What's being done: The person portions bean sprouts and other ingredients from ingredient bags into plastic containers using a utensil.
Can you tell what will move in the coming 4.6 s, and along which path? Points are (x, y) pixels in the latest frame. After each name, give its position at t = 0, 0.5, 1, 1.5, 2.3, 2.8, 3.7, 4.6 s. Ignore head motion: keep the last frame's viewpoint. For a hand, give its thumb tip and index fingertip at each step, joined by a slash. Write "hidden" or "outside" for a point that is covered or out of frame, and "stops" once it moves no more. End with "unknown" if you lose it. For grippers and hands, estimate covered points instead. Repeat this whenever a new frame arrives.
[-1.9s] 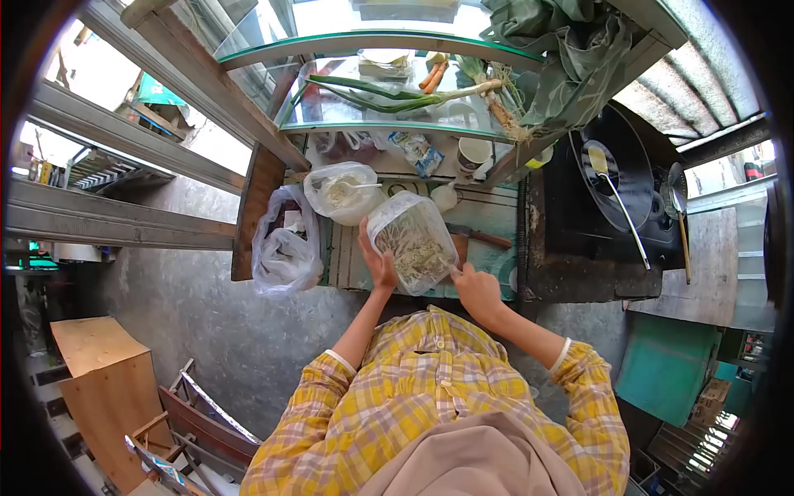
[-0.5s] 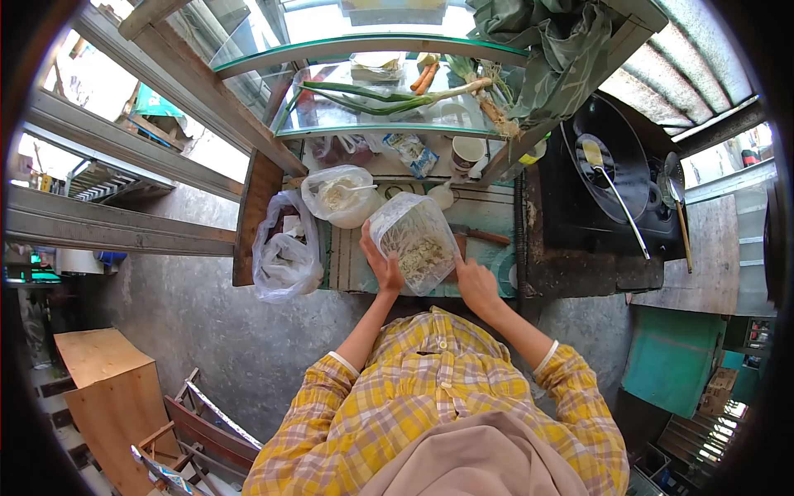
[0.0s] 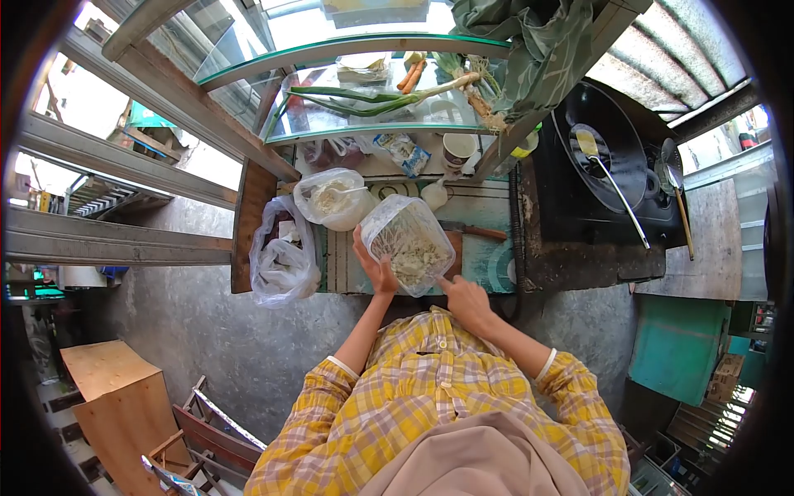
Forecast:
metal spoon: (433, 274) (431, 279) (427, 258) (443, 263) (436, 256) (427, 277) (428, 277) (430, 262)
right hand: (453, 296)/(440, 279) (446, 285)/(439, 278) (447, 277)/(432, 262) (460, 273)/(451, 265) (458, 270)/(446, 262) (442, 283)/(435, 277) (443, 280)/(437, 279) (451, 275)/(435, 263)

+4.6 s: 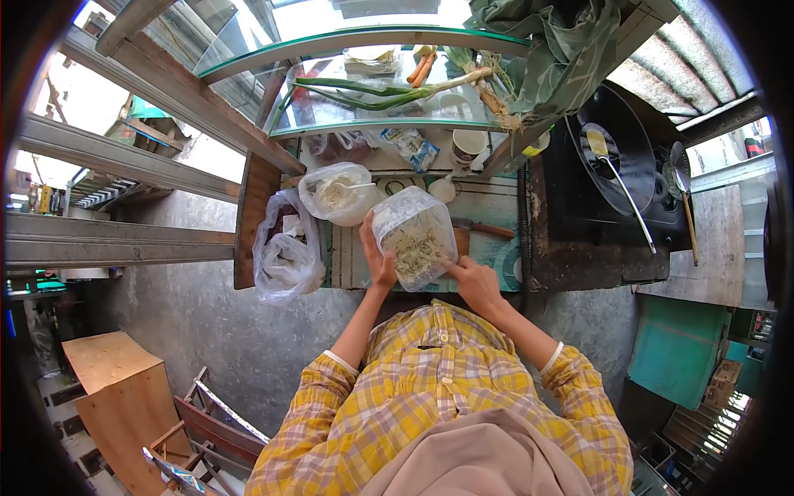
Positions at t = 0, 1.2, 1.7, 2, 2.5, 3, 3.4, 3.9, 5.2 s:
clear plastic container of vegetable batter: (414, 238) (412, 239) (413, 238) (415, 238) (412, 235) (397, 241) (390, 243) (391, 233) (408, 238)
metal spoon: (438, 260) (450, 249) (444, 249) (428, 258) (446, 259) (452, 238) stops
paper cup: (469, 145) (469, 145) (469, 145) (469, 145) (469, 145) (469, 145) (468, 147) (456, 147) (453, 268)
left hand: (393, 248)/(369, 212) (387, 250)/(365, 218) (390, 251)/(367, 217) (391, 249)/(367, 216) (387, 246)/(362, 215) (364, 249)/(345, 224) (357, 253)/(334, 233) (361, 243)/(336, 224) (388, 251)/(356, 227)
right hand: (458, 275)/(443, 262) (466, 267)/(450, 247) (460, 270)/(445, 251) (445, 275)/(426, 257) (457, 271)/(442, 258) (481, 203)/(472, 202) (448, 159)/(484, 147) (443, 156)/(460, 140) (458, 284)/(459, 251)

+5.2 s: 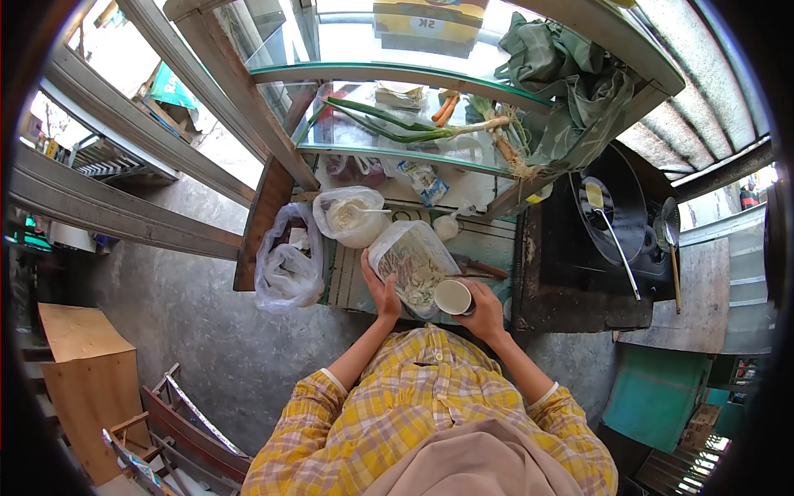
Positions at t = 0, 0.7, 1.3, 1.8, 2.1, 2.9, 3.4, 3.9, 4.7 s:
metal spoon: (462, 275) (462, 275) (462, 275) (462, 275) (462, 275) (462, 275) (462, 275) (462, 275) (434, 272)
paper cup: (454, 298) (450, 300) (452, 298) (454, 297) (456, 295) (452, 296) (472, 277) (471, 182) (470, 182)
right hand: (454, 315)/(459, 283) (453, 316)/(456, 286) (455, 314)/(459, 284) (458, 312)/(460, 282) (459, 311)/(463, 280) (456, 311)/(459, 281) (459, 290)/(480, 261) (457, 189)/(481, 177) (445, 289)/(445, 281)

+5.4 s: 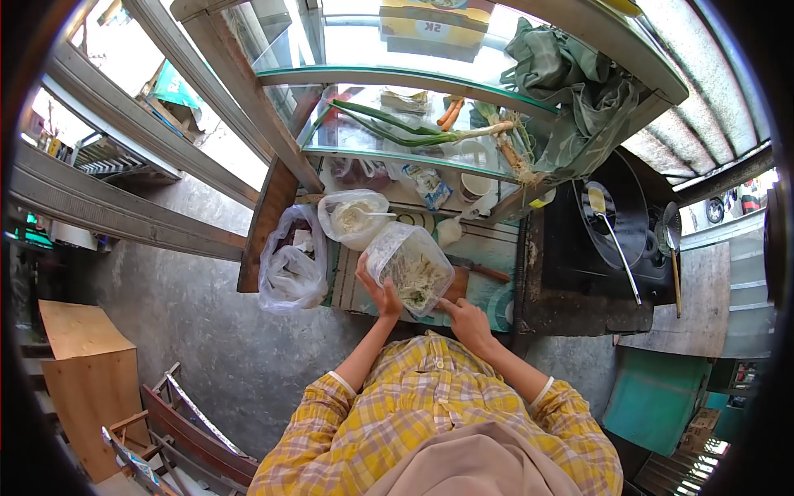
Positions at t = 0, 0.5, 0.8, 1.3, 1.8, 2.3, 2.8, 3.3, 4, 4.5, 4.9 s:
metal spoon: (434, 298) (438, 294) (437, 303) (440, 295) (445, 287) (448, 289) (436, 306) (436, 298) (439, 299) (446, 284) (445, 287)
left hand: (389, 276)/(364, 253) (391, 280)/(368, 254) (392, 279)/(368, 253) (390, 278)/(365, 252) (394, 278)/(370, 251) (396, 279)/(374, 250) (394, 277)/(373, 250) (397, 277)/(374, 250) (392, 278)/(371, 250) (395, 278)/(373, 252) (419, 280)/(395, 248)
right hand: (454, 313)/(444, 299) (455, 306)/(445, 294) (453, 314)/(441, 303) (451, 305)/(443, 293) (457, 296)/(446, 285) (459, 302)/(451, 289) (449, 318)/(439, 306) (449, 314)/(440, 303) (450, 310)/(442, 300) (458, 300)/(453, 286) (452, 294)/(450, 284)

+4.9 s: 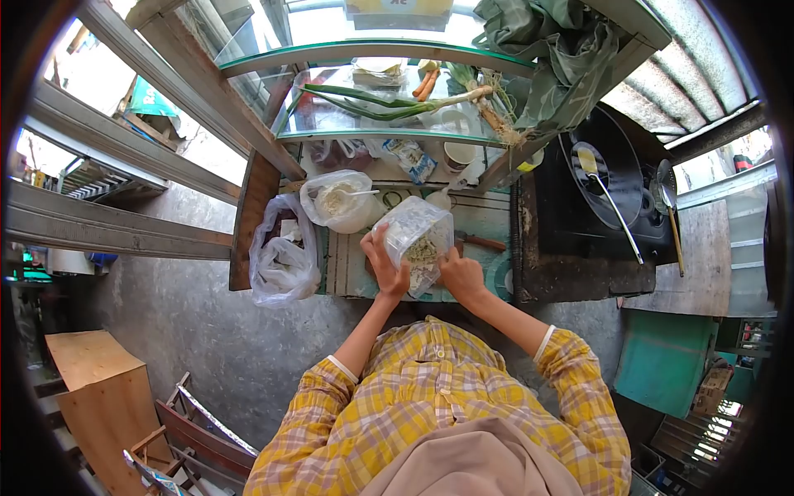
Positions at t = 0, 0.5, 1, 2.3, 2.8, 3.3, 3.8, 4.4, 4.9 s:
metal spoon: (435, 259) (438, 262) (432, 266) (427, 274) (431, 265) (430, 271) (427, 275) (441, 258) (438, 268)
left hand: (409, 256)/(382, 225) (400, 257)/(374, 226) (391, 263)/(366, 229) (384, 261)/(360, 231) (382, 259)/(360, 230) (388, 258)/(362, 230) (397, 261)/(372, 229) (384, 257)/(361, 229) (387, 255)/(362, 229)
right hand: (447, 268)/(444, 258) (450, 271)/(444, 263) (443, 273)/(437, 267) (440, 284)/(434, 280) (442, 279)/(437, 273) (443, 290)/(435, 277) (434, 289)/(430, 284) (453, 272)/(449, 262) (449, 278)/(446, 271)

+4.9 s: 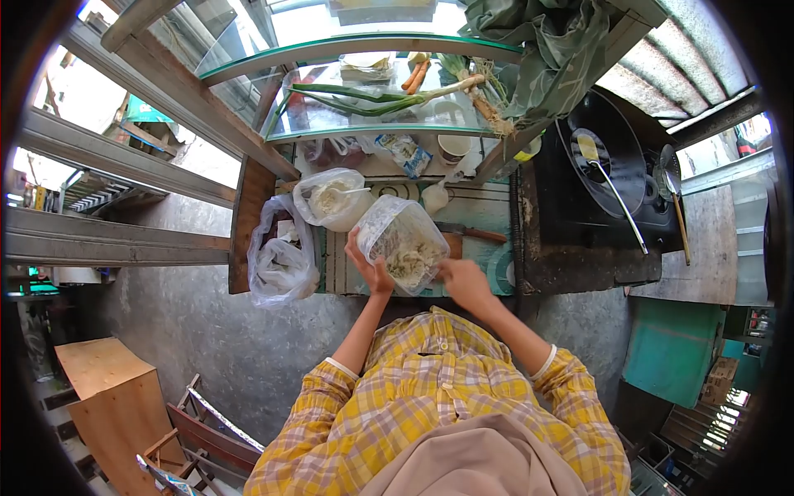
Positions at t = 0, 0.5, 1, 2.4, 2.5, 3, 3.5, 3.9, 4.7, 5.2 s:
clear plastic container of vegetable batter: (402, 244) (404, 243) (405, 242) (383, 249) (386, 247) stops
metal spoon: (434, 264) (439, 252) (433, 266) (444, 248) (444, 248) hidden hidden hidden hidden hidden
paper cup: (453, 148) (453, 148) (453, 148) (450, 170) (448, 191) (435, 252) (430, 257) (428, 256) (432, 246) (434, 239)
left hand: (380, 253)/(355, 227) (380, 253)/(357, 226) (382, 251)/(358, 226) (357, 261)/(334, 243) (358, 258)/(336, 240) (366, 251)/(344, 233) stops
right hand: (447, 274)/(443, 267) (452, 259)/(447, 253) (446, 277)/(441, 272) (439, 182)/(455, 156) (441, 207)/(453, 172) (436, 269)/(431, 234) (435, 272)/(425, 241) (431, 273)/(424, 240) unknown

